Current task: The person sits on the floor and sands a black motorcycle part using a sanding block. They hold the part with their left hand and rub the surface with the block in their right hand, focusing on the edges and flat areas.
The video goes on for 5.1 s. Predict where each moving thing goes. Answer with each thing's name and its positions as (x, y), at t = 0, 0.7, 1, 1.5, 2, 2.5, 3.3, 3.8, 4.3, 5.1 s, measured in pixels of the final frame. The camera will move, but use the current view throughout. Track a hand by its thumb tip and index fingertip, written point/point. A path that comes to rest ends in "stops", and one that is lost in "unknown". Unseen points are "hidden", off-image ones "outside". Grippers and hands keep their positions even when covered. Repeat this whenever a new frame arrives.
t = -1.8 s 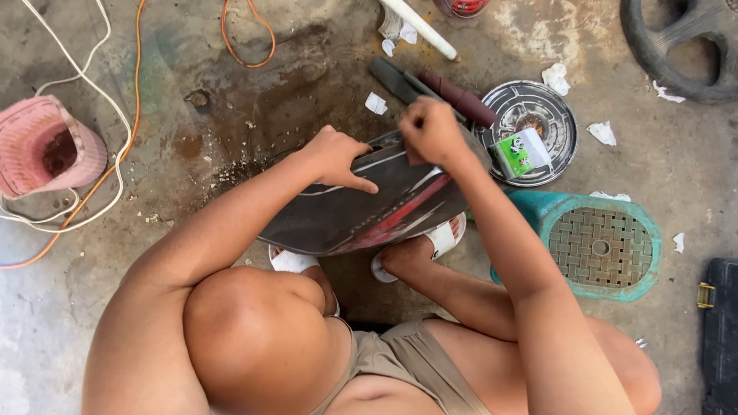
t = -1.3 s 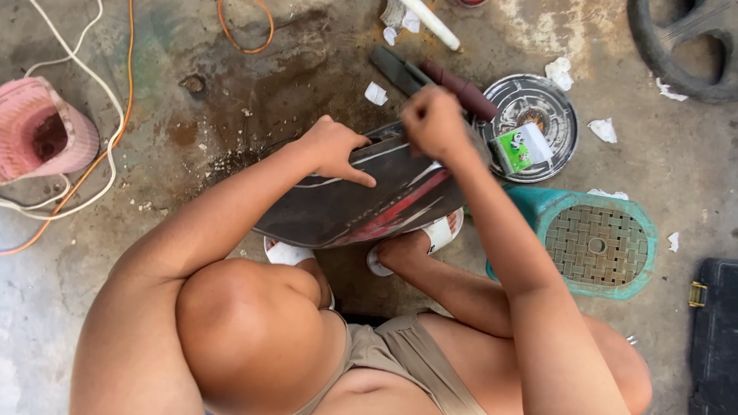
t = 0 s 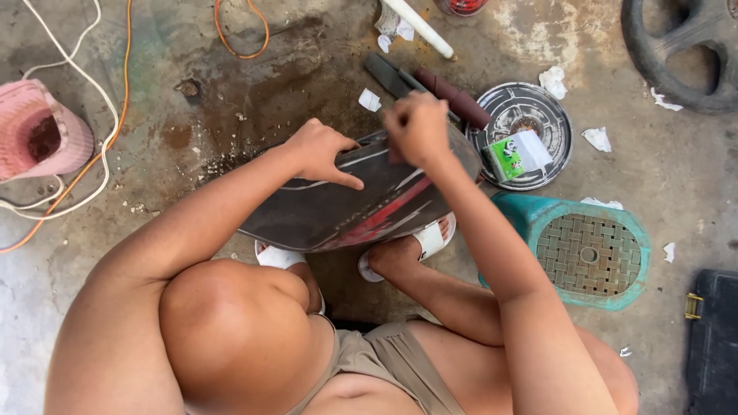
piece of sandpaper: (397, 153) (418, 137) (407, 152) (421, 137) (404, 152) (416, 139) (400, 160) (417, 140) stops
right hand: (390, 117)/(401, 128) (404, 101)/(417, 119) (393, 114)/(410, 132) (416, 98)/(426, 117) (392, 114)/(405, 133) (406, 102)/(421, 115) (385, 119)/(405, 137) (417, 102)/(429, 123) (417, 104)/(423, 123) (413, 105)/(421, 124)

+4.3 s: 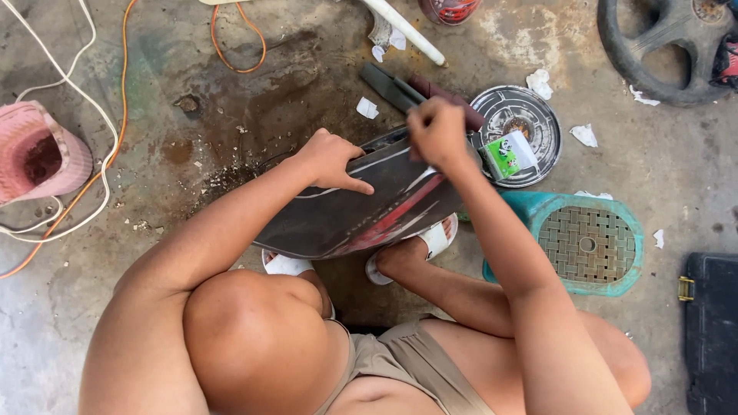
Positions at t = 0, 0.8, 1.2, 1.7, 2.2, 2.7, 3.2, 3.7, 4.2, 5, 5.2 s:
piece of sandpaper: (416, 151) (417, 149) (406, 164) (422, 142) (414, 162) (427, 148) (419, 151) (419, 156) (425, 153) (427, 151) (419, 155)
right hand: (413, 112)/(420, 129) (409, 113)/(418, 131) (395, 121)/(410, 143) (424, 103)/(430, 123) (403, 123)/(417, 139) (423, 108)/(431, 125) (412, 112)/(422, 132) (412, 117)/(419, 134) (414, 113)/(425, 130) (413, 111)/(423, 128) (406, 117)/(422, 134)

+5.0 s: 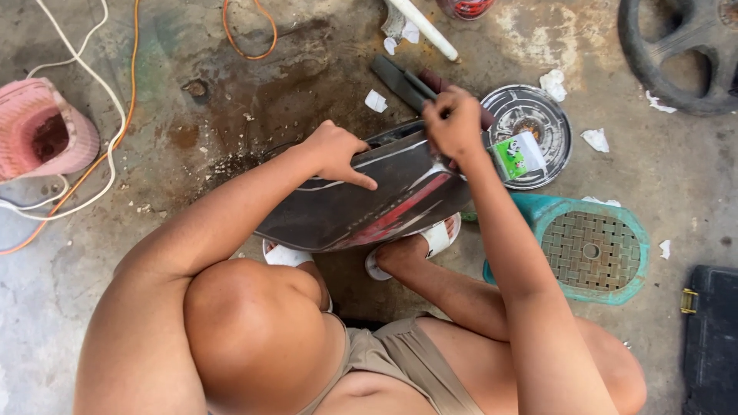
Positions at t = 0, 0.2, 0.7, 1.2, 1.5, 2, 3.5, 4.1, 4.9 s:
piece of sandpaper: (436, 146) (428, 150) (419, 158) (427, 140) (429, 141) (410, 163) (422, 166) (417, 171) (429, 149)
right hand: (424, 105)/(434, 122) (417, 111)/(432, 128) (404, 118)/(416, 138) (425, 100)/(431, 122) (424, 100)/(432, 123) (401, 126)/(410, 138) (409, 124)/(427, 146) (402, 134)/(422, 152) (426, 107)/(434, 128)

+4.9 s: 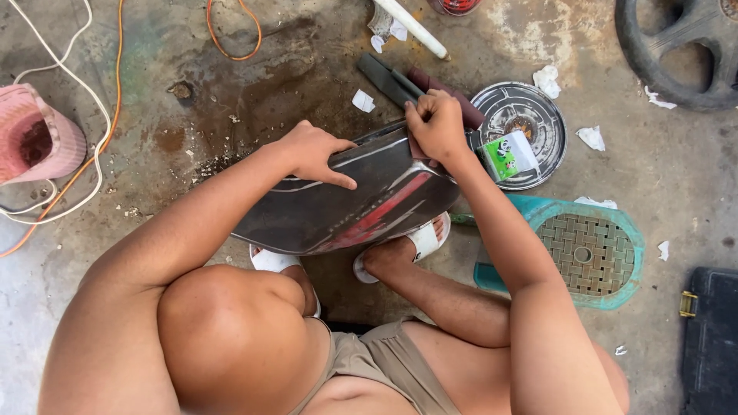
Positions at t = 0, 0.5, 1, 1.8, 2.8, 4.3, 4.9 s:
piece of sandpaper: (416, 148) (409, 161) (402, 171) (408, 159) (405, 172) stops
right hand: (412, 105)/(421, 126) (399, 118)/(417, 139) (384, 127)/(406, 148) (394, 114)/(416, 133) (387, 127)/(405, 149) stops

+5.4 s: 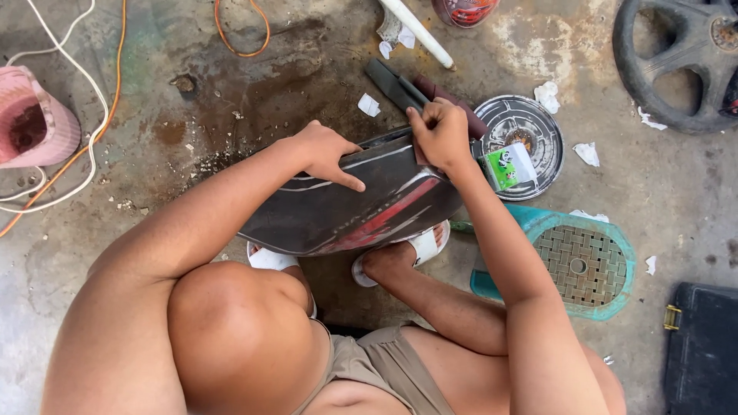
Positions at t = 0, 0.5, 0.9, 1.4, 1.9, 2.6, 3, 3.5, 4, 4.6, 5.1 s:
piece of sandpaper: (421, 154) (425, 154) (428, 163) (490, 130) (446, 148) (447, 165) (423, 146) (429, 135) (411, 145) (427, 143) (422, 137)
right hand: (413, 111)/(426, 134) (414, 107)/(427, 134) (418, 119)/(430, 141) (531, 79)/(517, 121) (432, 147)/(444, 159) (403, 201)/(409, 168) (387, 188)/(401, 158) (380, 180)/(412, 135) (357, 202)/(391, 150) (393, 171)/(401, 154) (400, 166)/(416, 129)

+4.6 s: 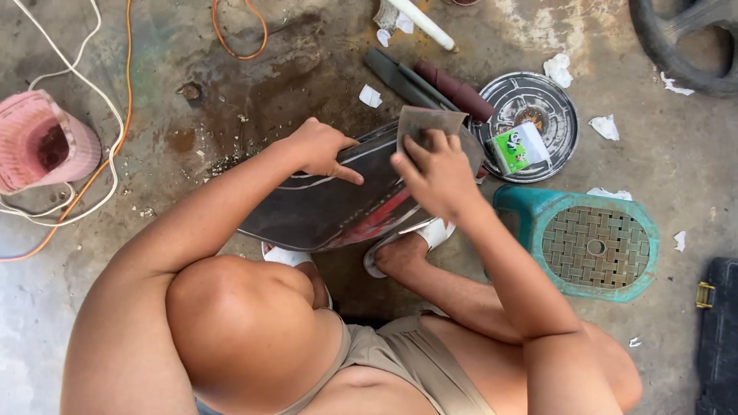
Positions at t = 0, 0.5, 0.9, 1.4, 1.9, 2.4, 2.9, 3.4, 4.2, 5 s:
piece of sandpaper: (429, 128) (424, 123) (406, 138) (413, 134) (423, 119) (416, 125) (406, 134) (429, 123) (420, 120) (414, 131)
right hand: (395, 161)/(404, 142) (403, 154)/(417, 114) (389, 173)/(395, 125) (388, 170)/(405, 124) (401, 140)/(424, 106) (392, 152)/(416, 110) (377, 170)/(402, 123) (398, 146)/(429, 110) (396, 147)/(418, 108) (385, 163)/(406, 119)

